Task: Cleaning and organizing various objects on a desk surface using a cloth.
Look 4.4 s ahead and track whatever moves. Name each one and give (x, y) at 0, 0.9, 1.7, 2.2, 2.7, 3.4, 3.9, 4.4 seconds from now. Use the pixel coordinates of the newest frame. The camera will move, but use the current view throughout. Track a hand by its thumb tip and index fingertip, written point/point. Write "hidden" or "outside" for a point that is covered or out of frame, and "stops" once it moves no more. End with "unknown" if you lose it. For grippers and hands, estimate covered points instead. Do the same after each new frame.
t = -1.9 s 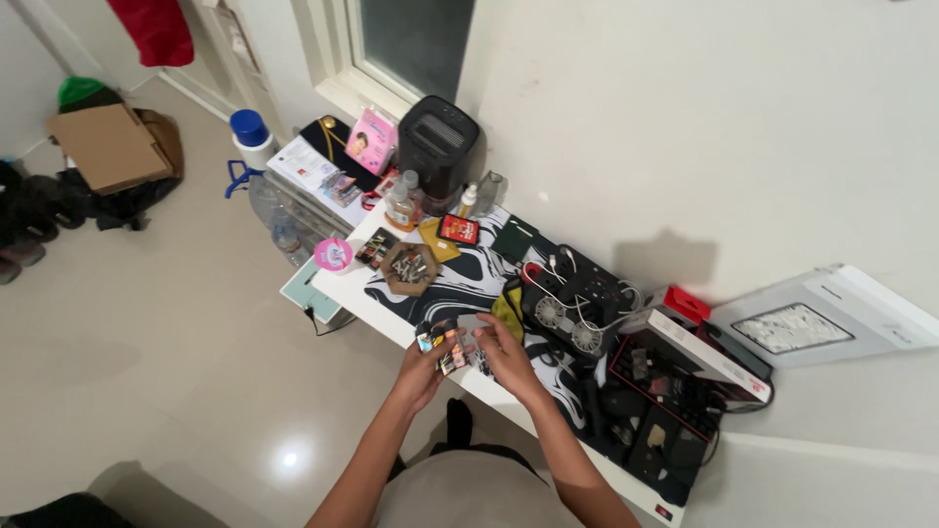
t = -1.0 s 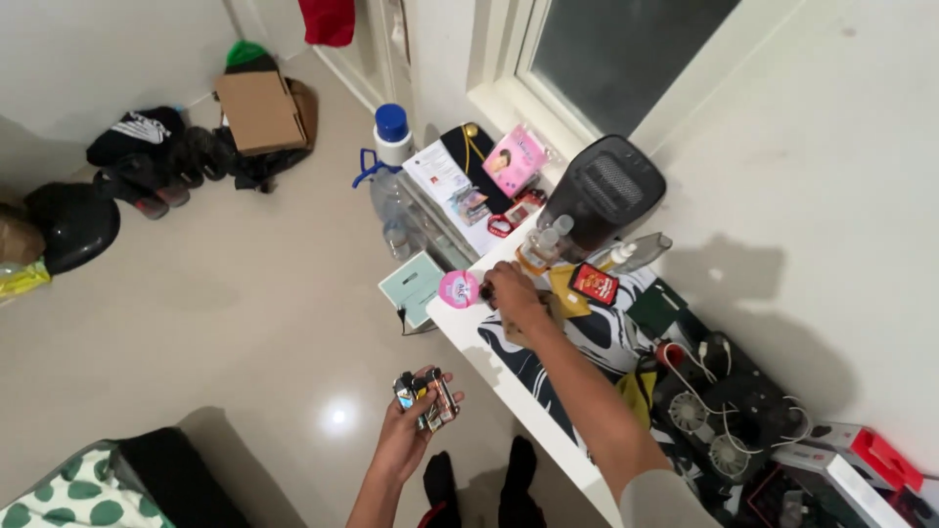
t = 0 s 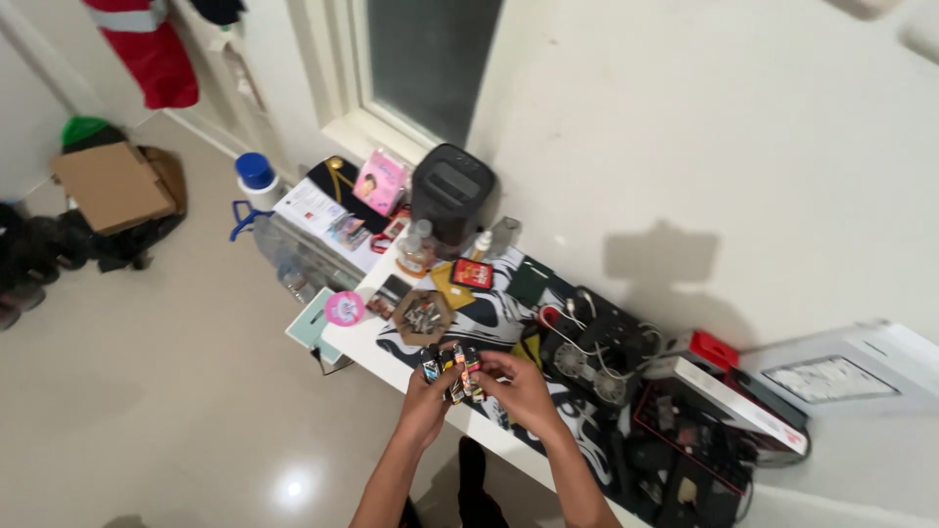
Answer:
bunch of patterned lighters: (452, 370) (523, 394) (519, 404) (502, 404) (463, 391) (415, 373) (417, 367) (399, 375)
black lighter with yellow print: (477, 367) (555, 388) (544, 398) (524, 408) (505, 375) (504, 270) (511, 267) (514, 264)
left hand: (458, 366)/(456, 346) (530, 379)/(531, 364) (532, 392)/(533, 376) (512, 401)/(514, 398) (471, 380)/(477, 373) (421, 362)/(424, 358) (425, 355)/(427, 358) (408, 363)/(412, 363)
right hand: (476, 376)/(474, 359) (541, 401)/(548, 361) (537, 405)/(543, 377) (517, 420)/(517, 400) (501, 377)/(496, 373) (491, 272)/(510, 275) (500, 269)/(511, 273) (508, 268)/(510, 276)

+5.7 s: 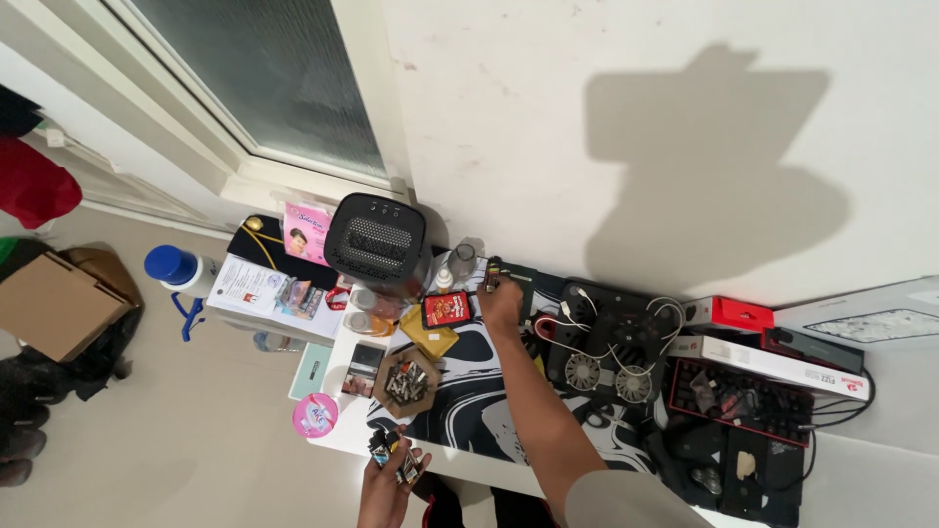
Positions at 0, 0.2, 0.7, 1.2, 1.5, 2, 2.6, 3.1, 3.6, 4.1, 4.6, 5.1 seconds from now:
bunch of patterned lighters: (396, 456) (395, 457) (392, 460) (390, 460) (388, 462) (388, 461) (387, 464) (423, 415) (456, 386) (472, 377) (475, 385) (475, 390)
left hand: (401, 443)/(405, 430) (401, 442)/(404, 430) (395, 445)/(399, 433) (393, 446)/(396, 433) (393, 446)/(397, 434) (391, 448)/(394, 434) (391, 449)/(395, 437) (422, 399)/(437, 385) (461, 376)/(465, 366) (469, 375)/(476, 364) (484, 382)/(486, 364) (479, 389)/(484, 363)
right hand: (479, 285)/(489, 280) (477, 284)/(489, 281) (476, 282)/(491, 280) (481, 279)/(498, 283) (482, 280)/(500, 283) (479, 280)/(498, 276) (478, 283)/(493, 279) (499, 351)/(490, 341) (480, 394)/(482, 376) (493, 391)/(491, 362) (499, 409)/(491, 374) (514, 398)/(513, 385)

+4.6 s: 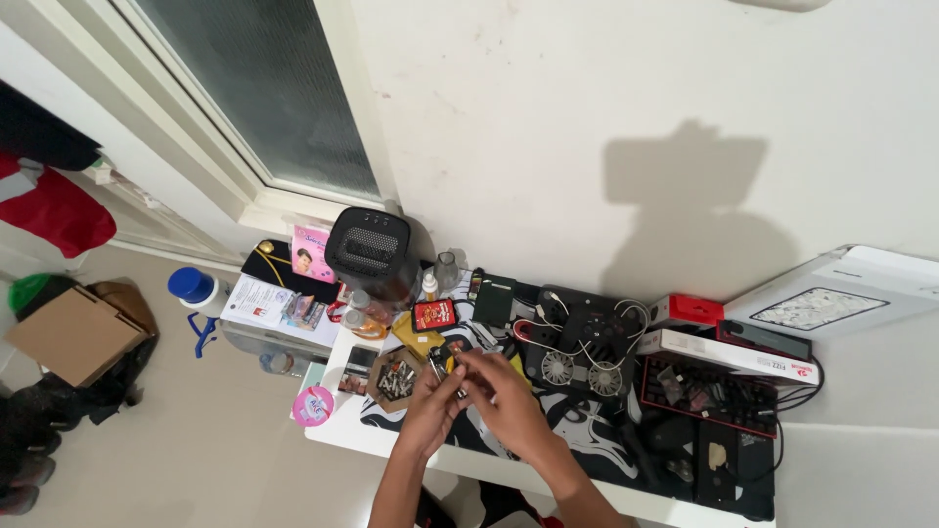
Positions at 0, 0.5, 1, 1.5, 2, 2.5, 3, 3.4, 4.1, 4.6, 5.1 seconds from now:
bunch of patterned lighters: (448, 370) (448, 375) (465, 382) (465, 393) (466, 389) (466, 401) (474, 404) (477, 401) (470, 389) (474, 373) (465, 294)
yellow lighter with black top: hidden hidden hidden hidden hidden hidden hidden hidden (444, 386) (442, 379) (417, 420)
left hand: (457, 370)/(461, 356) (452, 373)/(457, 353) (453, 377)/(466, 378) (464, 391)/(478, 387) (473, 391)/(480, 383) (460, 396)/(467, 392) (461, 393)/(476, 394) (462, 392)/(480, 387) (473, 397)/(463, 392) (471, 382)/(458, 382) (435, 409)/(429, 419)
right hand: (465, 385)/(459, 354) (482, 380)/(482, 369) (489, 379)/(480, 356) (478, 385)/(474, 364) (471, 387)/(473, 366) (469, 458)/(457, 362) (471, 444)/(462, 368) (476, 433)/(465, 367) (474, 419)/(465, 357) (475, 399)/(469, 349) (465, 311)/(464, 273)

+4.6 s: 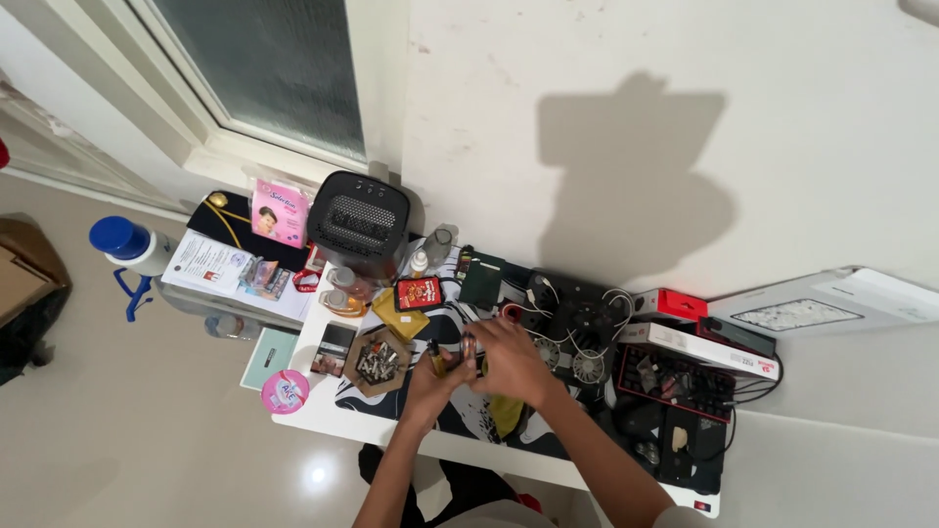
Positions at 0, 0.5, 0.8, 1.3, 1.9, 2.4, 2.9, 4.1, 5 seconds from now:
bunch of patterned lighters: (474, 356) (457, 268) (453, 265) (452, 266) (459, 263) stops
yellow lighter with black top: (437, 359) (405, 399) (404, 408) (413, 418) (401, 431) (391, 449) (391, 453) (387, 457) (384, 459)
left hand: (468, 364)/(453, 363) (427, 389)/(418, 397) (426, 403)/(422, 408) (433, 410)/(431, 415) (420, 424)/(421, 432) (409, 443)/(408, 450) (408, 446)/(408, 453) (407, 450)/(410, 457) (404, 452)/(407, 459)
right hand: (474, 383)/(469, 331) (458, 286)/(459, 245) (454, 277)/(459, 243) (449, 284)/(455, 246) (468, 282)/(478, 264) (443, 278)/(455, 279) (467, 273)/(474, 267) (462, 267)/(469, 259) (463, 262)/(469, 254)

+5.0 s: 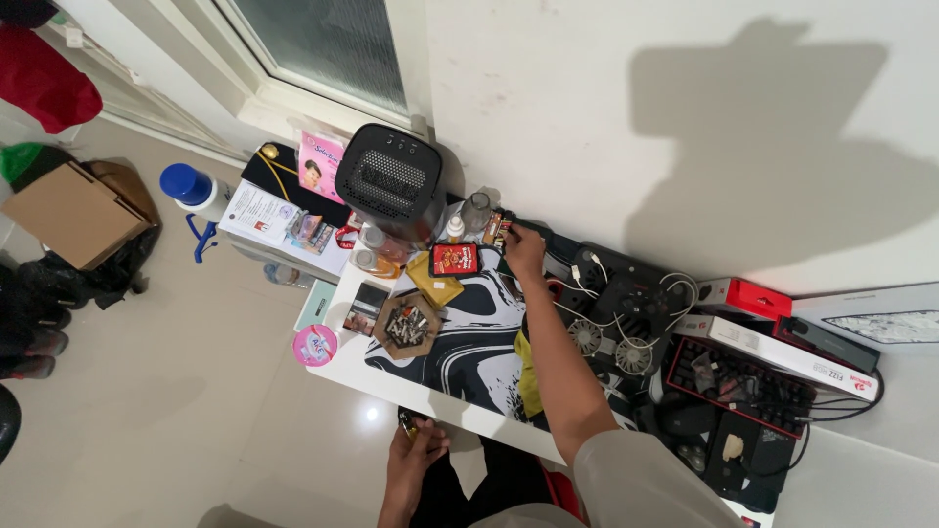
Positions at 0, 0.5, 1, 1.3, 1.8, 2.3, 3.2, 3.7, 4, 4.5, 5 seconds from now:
yellow lighter with black top: (406, 424) (406, 422) (429, 410) (457, 374) (510, 253) (502, 233) (503, 226) stops
red and black sachet: (453, 260) (453, 260) (453, 260) (453, 260) (453, 260) (453, 260) (453, 260) (453, 260) (444, 259) (460, 255) (427, 334)
left hand: (426, 420)/(430, 426) (426, 417)/(429, 425) (421, 409)/(441, 401) (462, 380)/(455, 357) (441, 326)/(432, 303) (389, 339)/(390, 321) (373, 361)/(379, 345) (385, 366)/(391, 353) (400, 379)/(406, 365) (395, 381)/(403, 370) (423, 333)/(432, 326)
right hand: (504, 232)/(511, 224) (509, 235)/(509, 228) (502, 284)/(497, 277) (466, 379)/(464, 373) (514, 247)/(513, 241) (506, 227)/(509, 222) (506, 223)/(512, 215) (493, 262)/(488, 249) (472, 284)/(456, 246) (467, 267)/(469, 264) (463, 308)/(458, 309)

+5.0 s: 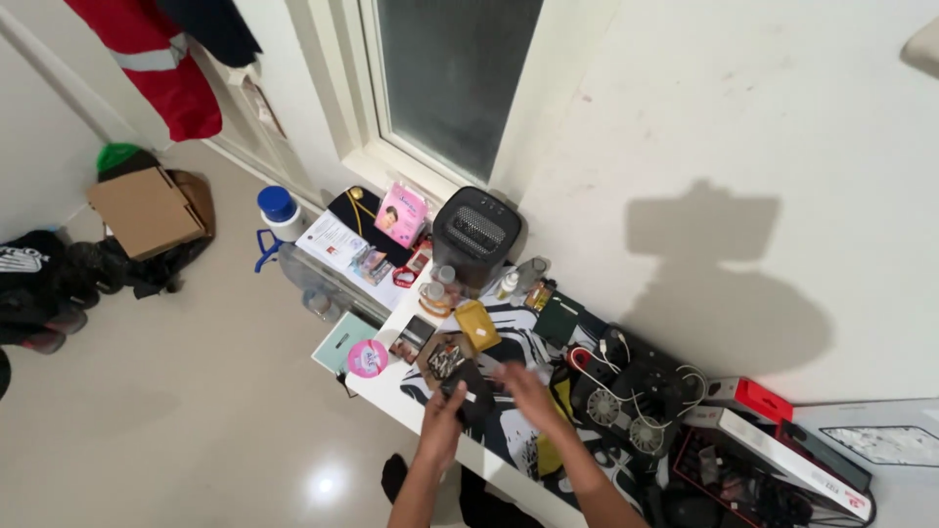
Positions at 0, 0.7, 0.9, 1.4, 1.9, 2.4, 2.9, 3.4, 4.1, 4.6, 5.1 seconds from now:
red and black sachet: (467, 387) (416, 401) (402, 401) (467, 371) (480, 354) (482, 346) (504, 331) hidden hidden (424, 340) (361, 344)
yellow and green sachet: (477, 324) (480, 326) (499, 337) (530, 368) (542, 340) (565, 347) (580, 343) (519, 348) (480, 363) (423, 395) (356, 397)
left hand: (462, 386)/(468, 382) (397, 376)/(419, 377) (378, 374)/(416, 382) (476, 363)/(487, 354) (521, 361)/(512, 327) (468, 310)/(495, 317) (497, 296)/(521, 314) (511, 311)/(537, 320) (492, 351)/(507, 337) (442, 381)/(438, 308) (377, 381)/(381, 318)
right hand: (500, 372)/(493, 373) (477, 344)/(487, 333) (497, 347)/(507, 337) (538, 366)/(545, 370) (550, 351)/(540, 336) (586, 342)/(573, 323) (612, 327)/(585, 310) (535, 337)/(550, 321) (531, 347)/(529, 309) (462, 339)/(455, 317) (418, 327)/(419, 296)

